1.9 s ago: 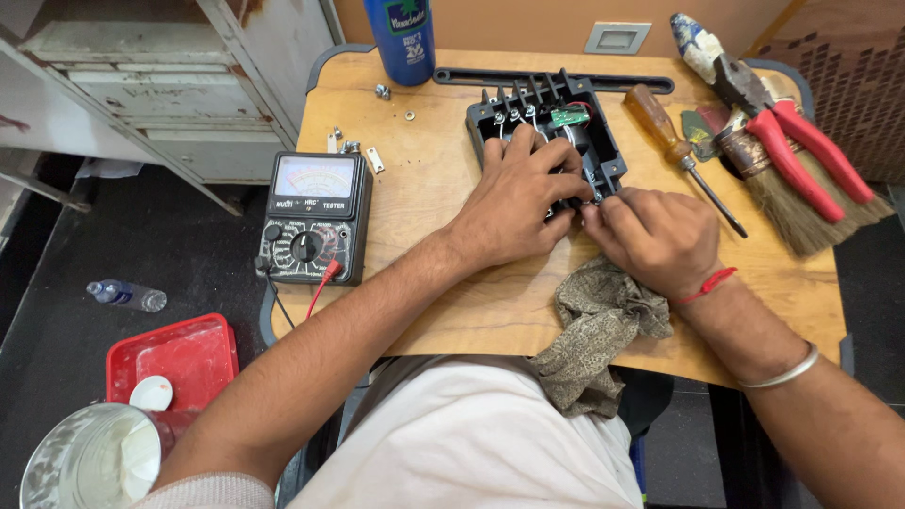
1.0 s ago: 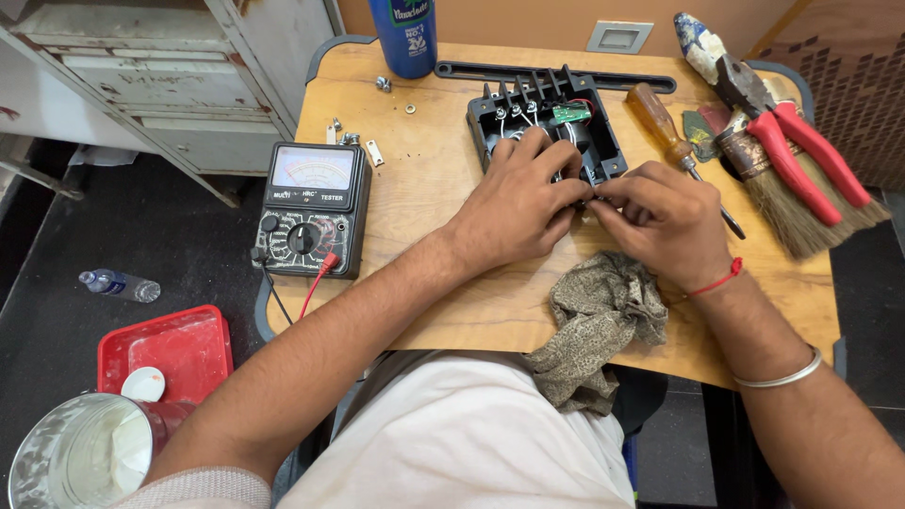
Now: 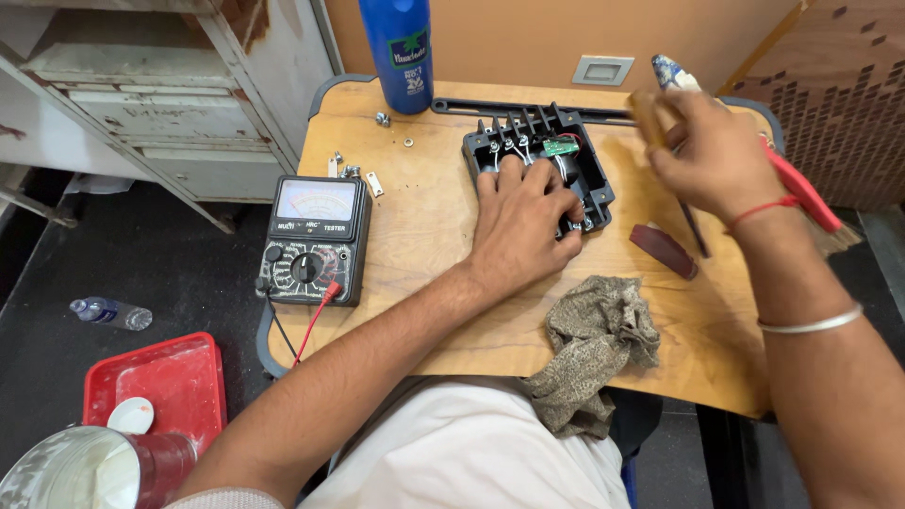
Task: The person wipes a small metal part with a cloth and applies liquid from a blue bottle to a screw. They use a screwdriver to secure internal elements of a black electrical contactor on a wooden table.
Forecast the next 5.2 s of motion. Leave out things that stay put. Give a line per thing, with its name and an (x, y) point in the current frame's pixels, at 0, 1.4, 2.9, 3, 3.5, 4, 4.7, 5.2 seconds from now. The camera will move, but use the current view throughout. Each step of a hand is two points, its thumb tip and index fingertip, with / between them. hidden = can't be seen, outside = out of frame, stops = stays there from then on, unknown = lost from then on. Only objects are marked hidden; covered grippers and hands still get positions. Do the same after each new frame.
amber-handled screwdriver: (665, 163) (633, 150) (631, 159) (633, 145) (638, 160) (633, 154) (645, 157) (639, 148)
left hand: (574, 236)/(569, 222) (569, 234)/(561, 217) (564, 244)/(568, 209) (561, 242)/(569, 210) (567, 242)/(569, 210) (573, 238)/(567, 200) stops
right hand: (651, 149)/(661, 98) (617, 159)/(700, 60) (641, 108)/(683, 34) (620, 114)/(661, 34) (625, 112)/(660, 46) (637, 112)/(652, 35) (653, 101)/(674, 35) (632, 121)/(663, 38)

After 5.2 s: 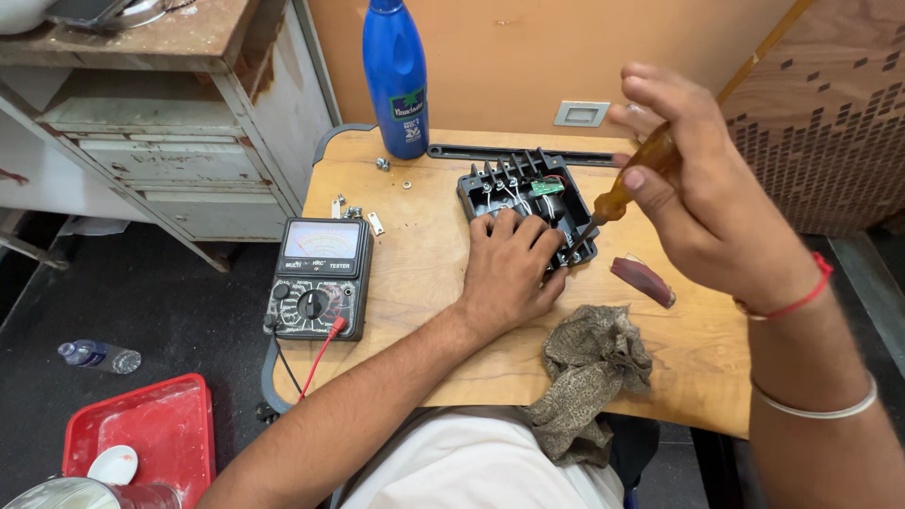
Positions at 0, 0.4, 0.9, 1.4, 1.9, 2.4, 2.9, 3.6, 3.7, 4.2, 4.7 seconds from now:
amber-handled screwdriver: (619, 198) (628, 200) (623, 210) (612, 197) (613, 205) (620, 208) (609, 200) (601, 210) (603, 210) (611, 200) (620, 208)
right hand: (612, 173)/(633, 106) (624, 175)/(643, 109) (607, 170)/(645, 117) (600, 170)/(630, 112) (607, 165)/(625, 113) (615, 165)/(658, 123) (610, 182)/(613, 113) (597, 188)/(604, 129) (611, 205)/(607, 157) (605, 178)/(644, 120) (617, 172)/(667, 83)

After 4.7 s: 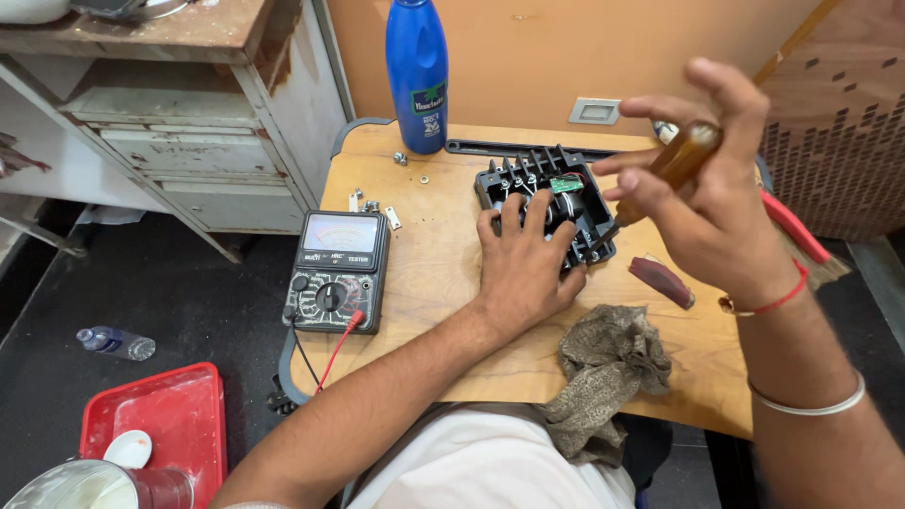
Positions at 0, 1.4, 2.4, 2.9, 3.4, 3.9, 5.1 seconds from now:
amber-handled screwdriver: (639, 202) (637, 207) (618, 208) (618, 203) (632, 205) (624, 214) hidden
right hand: (636, 166)/(693, 75) (649, 161)/(669, 113) (729, 112)/(678, 185) (708, 98)/(666, 154) (724, 95)/(686, 164) (710, 100)/(670, 173) (604, 164)/(614, 152)

